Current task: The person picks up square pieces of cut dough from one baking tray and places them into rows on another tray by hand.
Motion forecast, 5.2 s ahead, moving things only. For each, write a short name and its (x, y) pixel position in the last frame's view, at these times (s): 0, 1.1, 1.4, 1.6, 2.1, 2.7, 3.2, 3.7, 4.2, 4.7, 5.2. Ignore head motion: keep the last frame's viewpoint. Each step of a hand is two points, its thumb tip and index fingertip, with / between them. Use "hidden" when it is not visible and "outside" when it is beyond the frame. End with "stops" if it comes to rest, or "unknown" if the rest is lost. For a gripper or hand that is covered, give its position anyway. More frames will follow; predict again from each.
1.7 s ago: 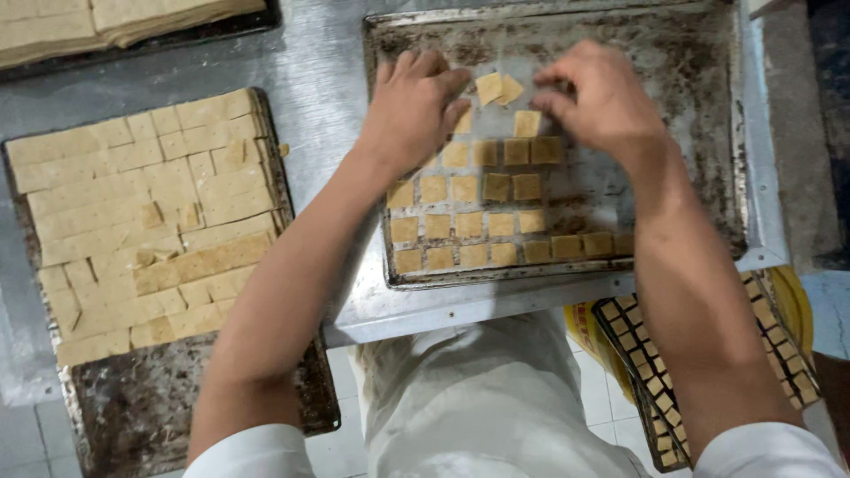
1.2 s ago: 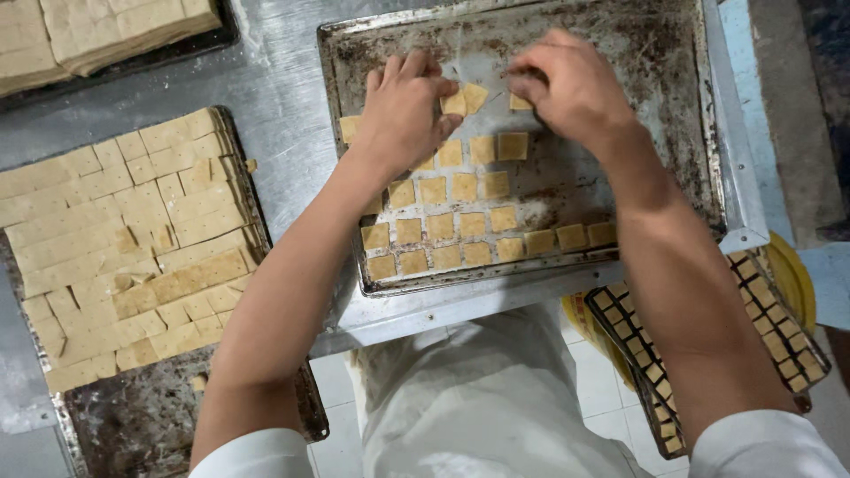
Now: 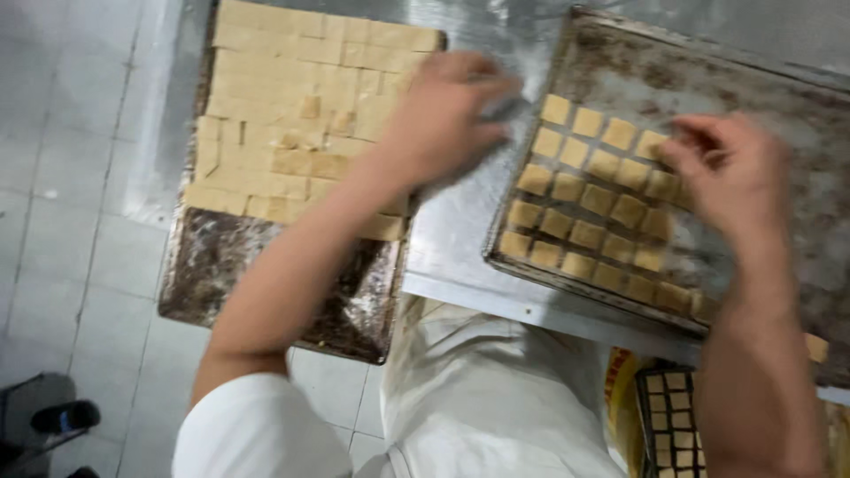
left hand: (501, 132)/(509, 83) (275, 198)/(276, 187) (271, 195)/(273, 183) (272, 196)/(273, 186) (280, 195)/(275, 190) (282, 209)/(290, 189) (271, 164)/(272, 154) (749, 244)/(758, 234) (812, 315)/(834, 302) (800, 315)/(810, 289) outside
right hand: (672, 150)/(682, 133) (352, 214)/(359, 196) (350, 208)/(359, 198) (350, 211)/(358, 196) (329, 210)/(333, 191) (309, 213)/(305, 192) (409, 151)/(410, 141) outside outside (831, 316)/outside outside

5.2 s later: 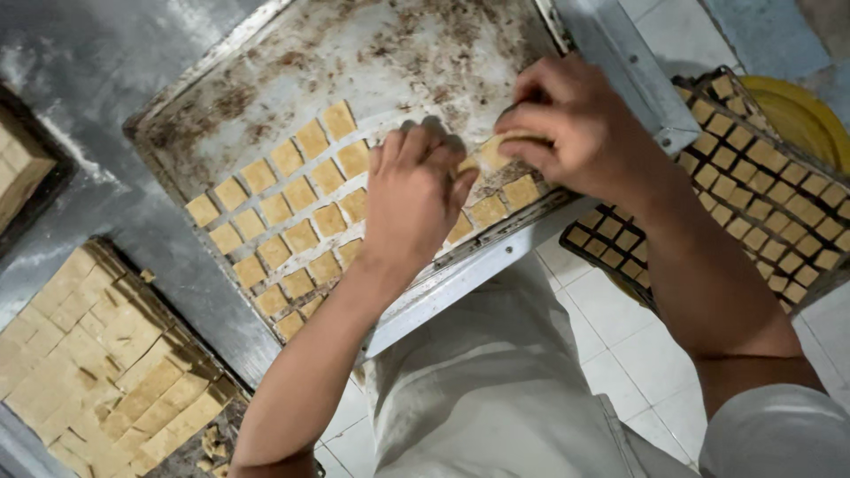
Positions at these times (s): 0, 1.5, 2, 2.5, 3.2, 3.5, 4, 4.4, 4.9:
left hand: (471, 177)/(462, 153) (152, 351)/(117, 325) (84, 469)/(68, 457) (95, 465)/(75, 454) outside (96, 405)/(94, 407) (390, 154)/(377, 148) (405, 155)/(390, 119) (457, 114)/(444, 70)
right hand: (507, 158)/(507, 130) (329, 245)/(322, 230) (145, 429)/(127, 415) (152, 431)/(128, 422) (107, 431)/(103, 428) (180, 315)/(179, 306) (464, 79)/(452, 68) (444, 126)/(429, 98) (534, 35)/(537, 0)

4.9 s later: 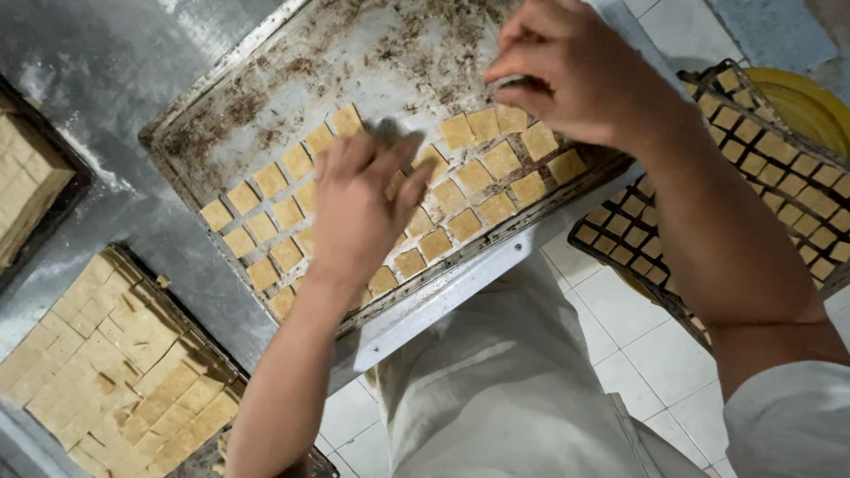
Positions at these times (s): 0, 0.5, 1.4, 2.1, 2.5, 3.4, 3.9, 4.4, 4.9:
square dough piece: hidden hidden hidden hidden hidden hidden (144, 277) (245, 126) (234, 122)
square dough piece: hidden hidden hidden hidden hidden hidden (166, 210) (298, 85) (290, 79)
left hand: (430, 172)/(418, 138) (445, 172)/(429, 132) (79, 444)/(64, 422) (103, 441)/(84, 419) (104, 442)/(91, 426) (84, 449)/(73, 435) (73, 336)/(78, 324) (220, 128)/(222, 115) (207, 140)/(192, 97)
right hand: (492, 108)/(494, 82) (515, 115)/(514, 90) (204, 365)/(190, 355) (143, 399)/(126, 393) (141, 401)/(129, 393) (117, 435)/(110, 411) (108, 257)/(112, 236) (263, 100)/(271, 80) (293, 104)/(275, 51)

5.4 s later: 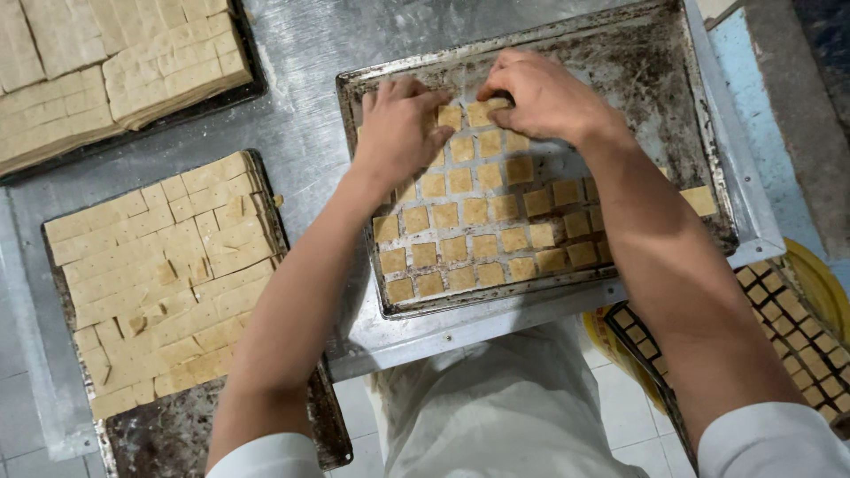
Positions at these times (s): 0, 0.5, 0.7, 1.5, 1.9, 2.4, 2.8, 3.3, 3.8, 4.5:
square dough piece: (449, 117) hidden hidden hidden (474, 112) stops
square dough piece: (478, 114) (472, 116) (471, 117) (426, 152) stops
square dough piece: hidden hidden hidden hidden hidden hidden hidden hidden (317, 198) (393, 80)
square dough piece: hidden hidden hidden hidden hidden hidden hidden hidden (377, 122) (422, 95)
left hand: (447, 135)/(445, 99) (473, 131)/(469, 106) (469, 131)/(466, 105) (255, 192)/(245, 163) (152, 372)/(154, 344) (159, 377)/(158, 357) (158, 377)/(159, 358) (153, 366)/(165, 357) (304, 206)/(296, 199) (400, 97)/(395, 53)
right hand: (488, 121)/(486, 97) (509, 122)/(506, 97) (505, 111)/(504, 84) (316, 210)/(323, 181) (229, 344)/(223, 317) (206, 361)/(205, 340) (205, 363)/(207, 342) (190, 346)/(195, 340) (368, 140)/(371, 129) (444, 75)/(451, 58)

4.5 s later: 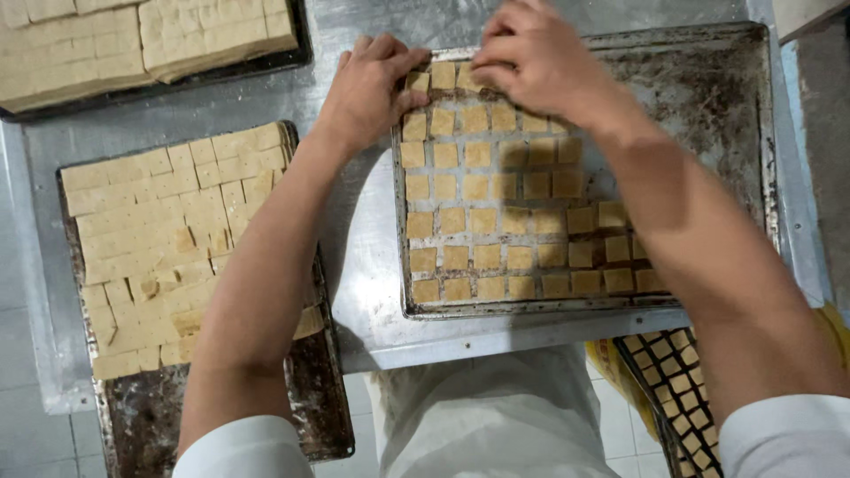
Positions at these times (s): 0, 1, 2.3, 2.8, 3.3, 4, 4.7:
square dough piece: (417, 82) hidden hidden (405, 109) stops
square dough piece: (470, 77) hidden hidden (459, 100) stops
square dough piece: hidden (502, 77) (489, 97) stops
left hand: (422, 101)/(422, 55) (503, 92)/(502, 59) (443, 140)/(441, 80) (183, 347)/(184, 319) (173, 366)/(171, 350) (175, 370)/(175, 357) (193, 365)/(194, 346)
right hand: (470, 83)/(479, 67) (533, 94)/(545, 61) (529, 119)/(523, 76) (304, 328)/(297, 312) (275, 345)/(278, 330) (247, 353)/(244, 339) (230, 365)/(222, 348)

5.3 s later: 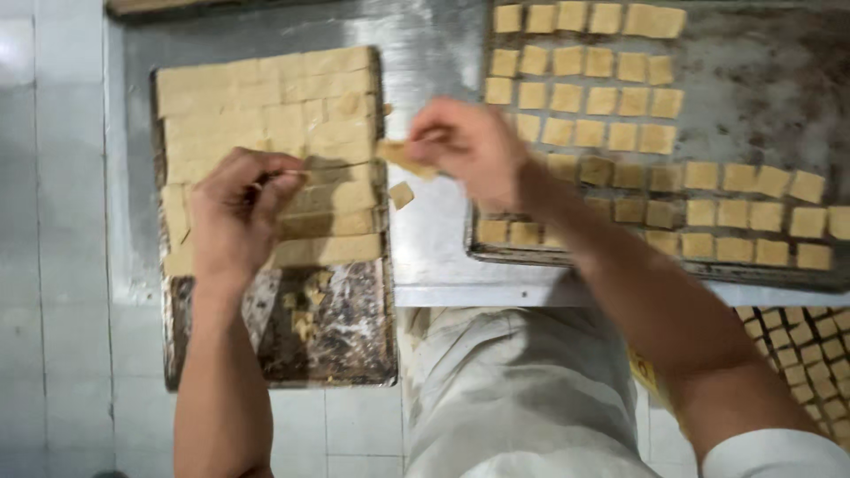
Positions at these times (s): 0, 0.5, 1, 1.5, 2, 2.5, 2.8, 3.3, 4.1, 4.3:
left hand: (292, 182)/(298, 172) (732, 133)/(744, 120) (735, 136)/(751, 120) (776, 148)/(769, 123) (773, 148)/(776, 123) (694, 133)/(693, 122) (695, 137)/(703, 110) (773, 151)/(773, 129) (723, 144)/(727, 116) (691, 146)/(690, 130)
right hand: (409, 149)/(407, 148) (805, 125)/(796, 113) (781, 147)/(793, 126) (834, 150)/outside (789, 154)/(803, 120) (736, 145)/(739, 112) (758, 134)/(759, 101) (827, 167)/(831, 131) (768, 155)/(776, 118) (738, 158)/(749, 121)

